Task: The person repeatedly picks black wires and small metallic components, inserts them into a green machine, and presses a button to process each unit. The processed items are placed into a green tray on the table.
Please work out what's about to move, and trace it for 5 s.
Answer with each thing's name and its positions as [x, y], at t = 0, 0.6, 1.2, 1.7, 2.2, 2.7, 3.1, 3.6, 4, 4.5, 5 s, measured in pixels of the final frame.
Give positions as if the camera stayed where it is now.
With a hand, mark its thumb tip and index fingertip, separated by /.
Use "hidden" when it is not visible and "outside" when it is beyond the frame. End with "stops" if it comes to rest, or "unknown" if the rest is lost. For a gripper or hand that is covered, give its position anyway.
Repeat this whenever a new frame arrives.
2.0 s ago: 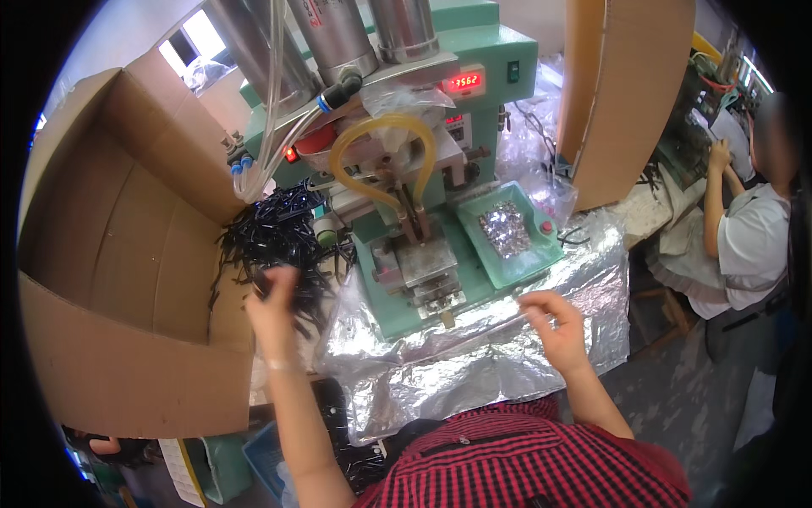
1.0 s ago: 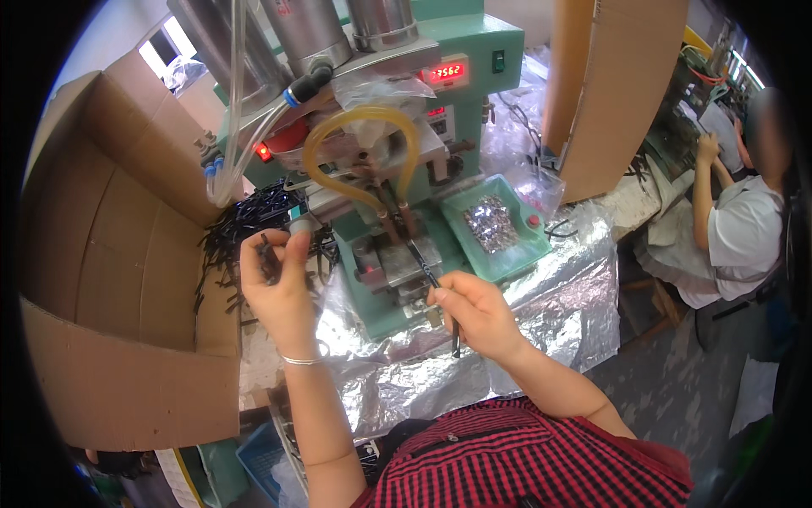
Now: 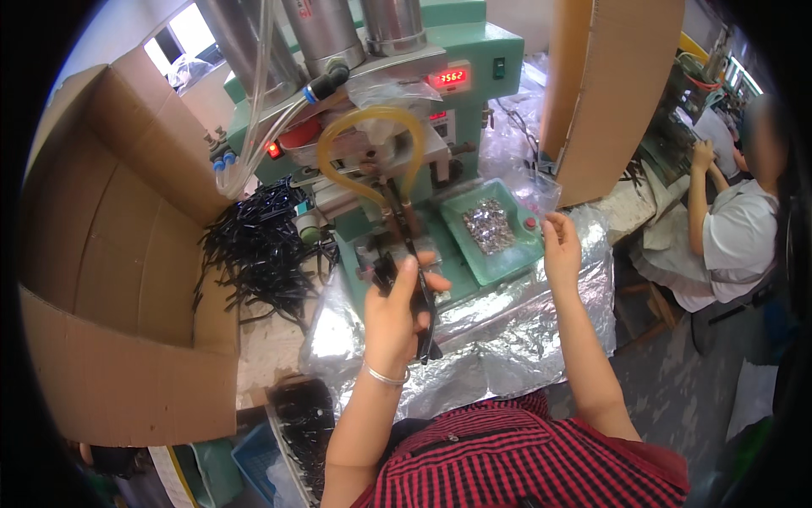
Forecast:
bundle of black plastic strips: [398, 292] [397, 286] [399, 282] [395, 283] [393, 280] stops

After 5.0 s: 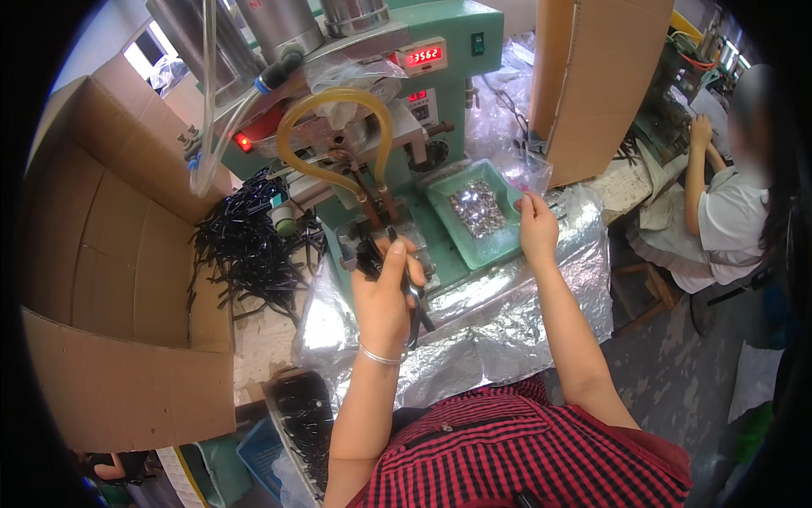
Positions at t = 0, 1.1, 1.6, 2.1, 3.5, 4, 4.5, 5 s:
bundle of black plastic strips: [377, 265] [376, 265] [376, 266] hidden [384, 268] [282, 342] [326, 356] [390, 373]
right hand: [528, 199]/[521, 199] [524, 199]/[523, 195] [525, 198]/[522, 196] [528, 199]/[524, 194] [527, 195]/[522, 198] [556, 218]/[558, 206] [544, 261]/[538, 252] [422, 313]/[395, 329]

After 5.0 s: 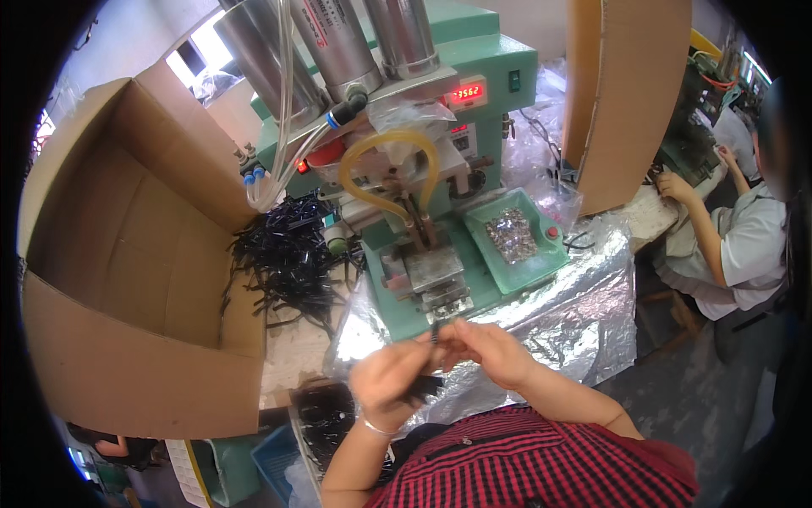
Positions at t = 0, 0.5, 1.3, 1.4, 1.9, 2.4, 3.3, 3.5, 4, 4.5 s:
bundle of black plastic strips: [421, 385] [309, 277] [307, 262] [308, 262] [311, 261] [361, 323] [417, 298] stops
black plastic strip: [435, 337] [477, 310] [447, 296] [446, 296] [447, 298] [447, 293] [439, 286] stops
left hand: [422, 357]/[421, 344] [340, 259]/[321, 269] [332, 237]/[322, 260] [333, 236]/[323, 260] [341, 238]/[324, 255] [377, 291]/[381, 299] [440, 272]/[448, 277] stops
right hand: [455, 332]/[428, 346] [468, 277]/[456, 298] [440, 270]/[430, 291] [439, 271]/[429, 292] [440, 271]/[432, 291] [445, 270]/[427, 287] [559, 228]/[555, 220] stops

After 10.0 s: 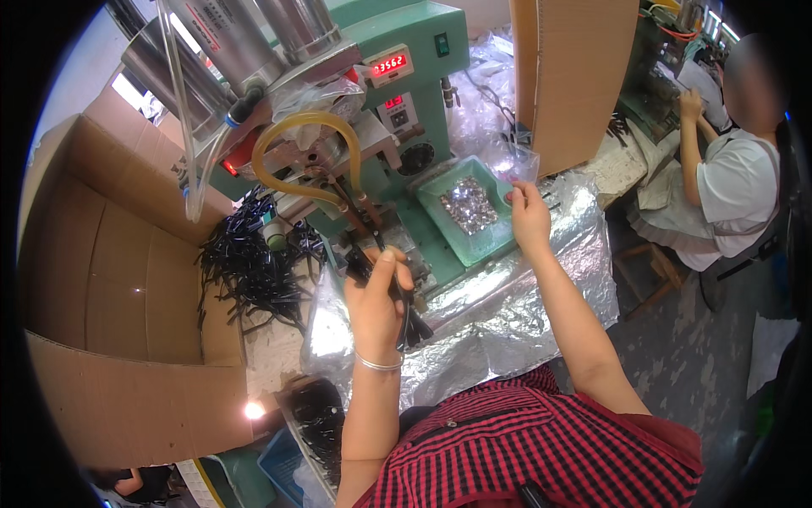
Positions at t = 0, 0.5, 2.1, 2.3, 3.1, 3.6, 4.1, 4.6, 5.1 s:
bundle of black plastic strips: [369, 277] [369, 276] [368, 279] [370, 283] [376, 295] [377, 294] [373, 277] [384, 296] [391, 303]
black plastic strip: [390, 263] [390, 262] [388, 262] [389, 275] [383, 284] [383, 285] [394, 285] [406, 284] [426, 304]
left hand: [387, 251]/[397, 259] [387, 250]/[397, 259] [388, 251]/[397, 258] [390, 251]/[392, 259] [368, 250]/[378, 254] [369, 250]/[379, 254] [390, 251]/[392, 261] [401, 264]/[415, 267] [409, 280]/[414, 279]
right hand: [517, 191]/[514, 186] [517, 192]/[515, 185] [515, 192]/[514, 185] [508, 195]/[515, 185] [505, 194]/[509, 187] [505, 193]/[510, 187] [505, 197]/[512, 185] [518, 190]/[517, 183] [425, 301]/[423, 306]

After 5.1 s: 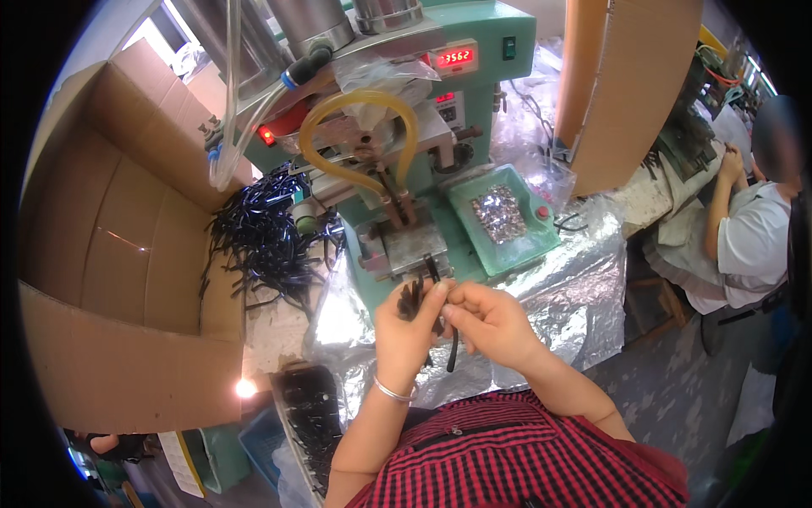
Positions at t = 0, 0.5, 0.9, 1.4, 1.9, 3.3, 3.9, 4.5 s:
bundle of black plastic strips: [412, 305] [302, 288] [301, 264] [300, 262] [314, 291] [309, 305] [293, 267] [296, 267]
black plastic strip: [448, 311] [433, 287] [435, 287] [435, 286] [462, 309] [432, 288] [422, 289] [423, 288]
left hand: [435, 284]/[438, 283] [304, 248]/[319, 246] [305, 227]/[319, 230] [301, 224]/[315, 225] [332, 252]/[338, 251] [307, 269]/[319, 267] [276, 215]/[295, 203] [277, 215]/[294, 201]
right hand: [448, 308]/[445, 313] [435, 286]/[429, 299] [432, 280]/[427, 293] [432, 280]/[427, 291] [462, 311]/[455, 318] [431, 268]/[417, 289] [422, 275]/[412, 297] [422, 277]/[416, 296]

